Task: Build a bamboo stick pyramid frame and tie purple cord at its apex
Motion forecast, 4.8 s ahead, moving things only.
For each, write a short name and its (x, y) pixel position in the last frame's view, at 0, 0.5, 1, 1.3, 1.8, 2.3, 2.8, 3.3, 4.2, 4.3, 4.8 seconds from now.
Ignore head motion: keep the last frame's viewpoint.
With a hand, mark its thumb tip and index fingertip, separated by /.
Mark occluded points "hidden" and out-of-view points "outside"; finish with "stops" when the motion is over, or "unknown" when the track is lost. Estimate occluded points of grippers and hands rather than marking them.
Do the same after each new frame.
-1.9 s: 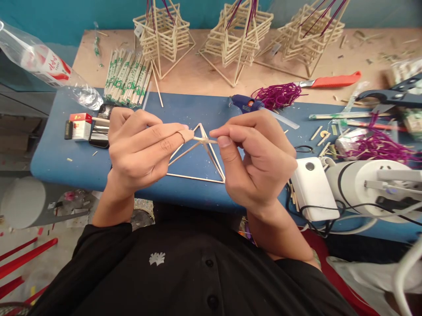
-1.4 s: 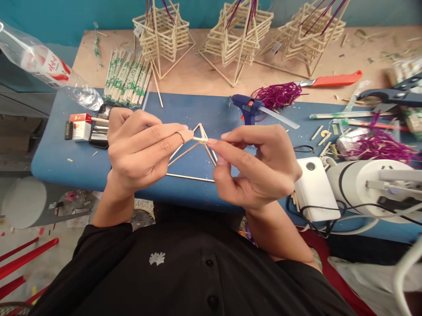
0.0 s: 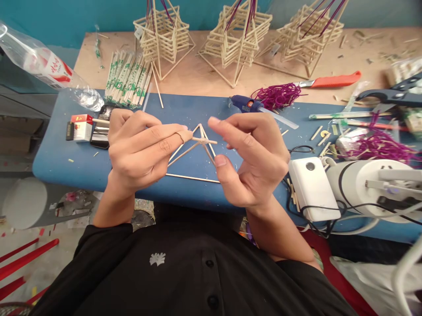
right hand: (220, 155)/(204, 131) (221, 157)/(202, 133) (207, 160)/(196, 137) (210, 151)/(202, 128) (203, 140)/(199, 123) (206, 123)/(202, 136) (203, 128)/(200, 138) (230, 177)/(202, 158) (236, 163)/(198, 141) (236, 161)/(201, 137) (214, 154)/(202, 133)

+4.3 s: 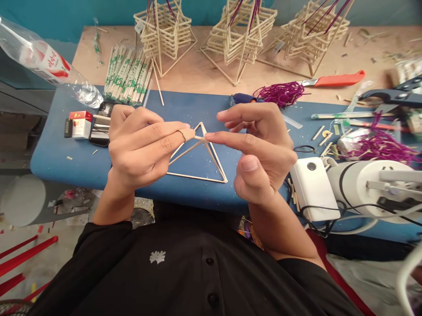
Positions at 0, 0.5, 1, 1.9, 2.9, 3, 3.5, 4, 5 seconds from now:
bamboo stick pyramid frame: (198, 157) (198, 157) (198, 157) (199, 162) (216, 153) (214, 155) (209, 159) (208, 162) (208, 166)
long bamboo stick: (168, 133) (168, 134) (159, 135) (167, 139) (176, 103) (173, 108) (179, 111) (178, 115) (178, 115)
left hand: (174, 138)/(196, 134) (174, 136)/(193, 133) (169, 150)/(174, 146) (208, 145)/(209, 141) (226, 135)/(221, 118) (216, 126)/(208, 123) (210, 126)/(211, 111) (212, 125)/(208, 112) (216, 126)/(211, 117)
right hand: (242, 161)/(205, 136) (219, 153)/(207, 131) (208, 150)/(203, 136) (211, 140)/(203, 140) (234, 115)/(223, 114) (229, 114)/(220, 113) (219, 116)/(217, 116) (222, 122)/(216, 124) (222, 122)/(215, 122)

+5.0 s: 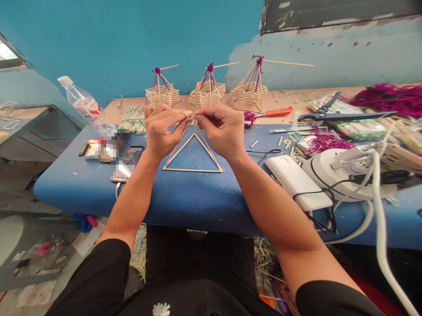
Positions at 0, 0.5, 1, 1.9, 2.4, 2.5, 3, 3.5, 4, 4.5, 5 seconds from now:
bamboo stick pyramid frame: (193, 148) (194, 149) (193, 150) (193, 149) (194, 150) (193, 151) (194, 151) (192, 152) (187, 165) (197, 164) (195, 161)
long bamboo stick: (170, 114) (171, 114) (170, 114) (170, 115) (169, 115) (169, 115) (169, 117) (176, 111) (184, 123) (190, 126) (194, 126)
left hand: (195, 121)/(192, 117) (192, 117)/(190, 119) (190, 117)/(192, 117) (190, 115)/(191, 118) (191, 116)/(190, 116) (191, 115)/(191, 114) (193, 127)/(187, 126) (189, 123)/(187, 121) (198, 137)/(192, 129) (197, 144)/(191, 131) (192, 133)/(191, 122)
right hand: (197, 117)/(192, 117) (197, 117)/(191, 117) (193, 121)/(192, 118) (192, 116)/(190, 117) (193, 110)/(192, 114) (189, 113)/(190, 117) (196, 108)/(196, 128) (203, 121)/(192, 114) (197, 130)/(186, 126) (197, 127)/(188, 130) (197, 126)/(186, 131)

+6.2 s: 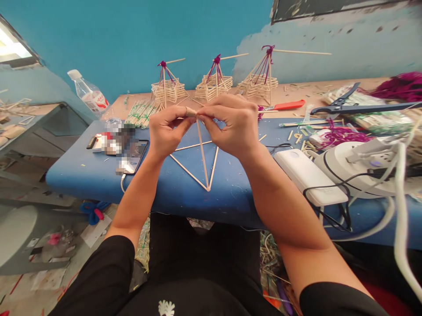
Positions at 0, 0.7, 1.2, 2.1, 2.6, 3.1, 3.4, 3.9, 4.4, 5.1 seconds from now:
bamboo stick pyramid frame: (198, 150) (199, 150) (199, 150) (199, 149) (199, 149) (198, 148) (196, 147) (190, 146) (190, 147) (197, 146)
long bamboo stick: (197, 114) (197, 115) (198, 114) (197, 115) (197, 116) (202, 113) (198, 103) (189, 99) (192, 101) (199, 100)
left hand: (198, 118)/(197, 117) (198, 118)/(198, 119) (198, 118)/(196, 116) (198, 121)/(190, 110) (198, 125)/(193, 118) (198, 123)/(194, 116) (192, 116)/(186, 109) (196, 117)/(194, 110) (194, 116)/(197, 113) (194, 113)/(193, 108)
right hand: (200, 115)/(194, 118) (200, 115)/(195, 118) (201, 114)/(194, 119) (198, 114)/(191, 117) (195, 115)/(194, 119) (196, 112)/(192, 119) (205, 102)/(198, 103) (202, 115)/(190, 117) (198, 115)/(189, 118) (194, 114)/(194, 111)

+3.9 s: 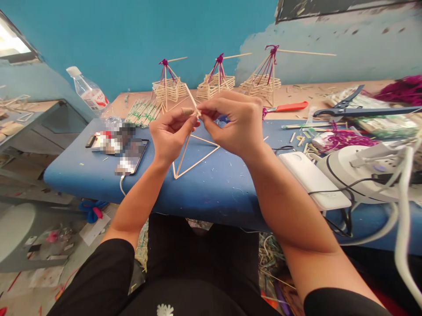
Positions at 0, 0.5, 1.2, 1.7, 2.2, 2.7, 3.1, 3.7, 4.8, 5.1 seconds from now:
long bamboo stick: (192, 99) (194, 101) (202, 101) (202, 108) (201, 110) (201, 112) (200, 112) (198, 114) (191, 116) (184, 116)
right hand: (204, 116)/(193, 118) (200, 116)/(191, 119) (196, 114)/(197, 112) (198, 115)/(198, 114) (197, 115)/(197, 113) (192, 122)/(198, 116) (190, 122)/(200, 117) (197, 120)/(196, 117) (202, 118)/(201, 110) (201, 117)/(203, 107)

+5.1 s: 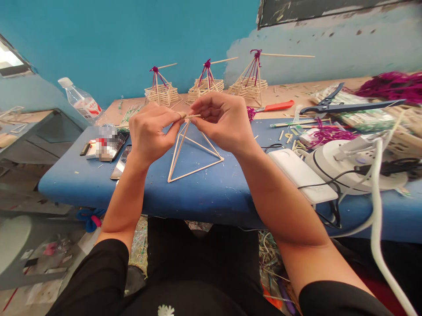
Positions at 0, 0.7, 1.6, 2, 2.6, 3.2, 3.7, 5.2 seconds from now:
long bamboo stick: (173, 120) (169, 121) (168, 121) (168, 121) (170, 119) (160, 126) stops
left hand: (184, 119)/(186, 120) (180, 121)/(184, 120) (175, 118)/(179, 122) (175, 118)/(178, 122) (170, 122)/(177, 114) (119, 145)/(111, 125) (115, 182)/(110, 157) (118, 161)/(125, 143)
right hand: (189, 121)/(190, 111) (188, 123)/(183, 117) (187, 121)/(182, 116) (187, 120)/(185, 120) (203, 107)/(197, 109) (191, 117)/(190, 112) (187, 120)/(186, 115) (192, 116)/(185, 102)

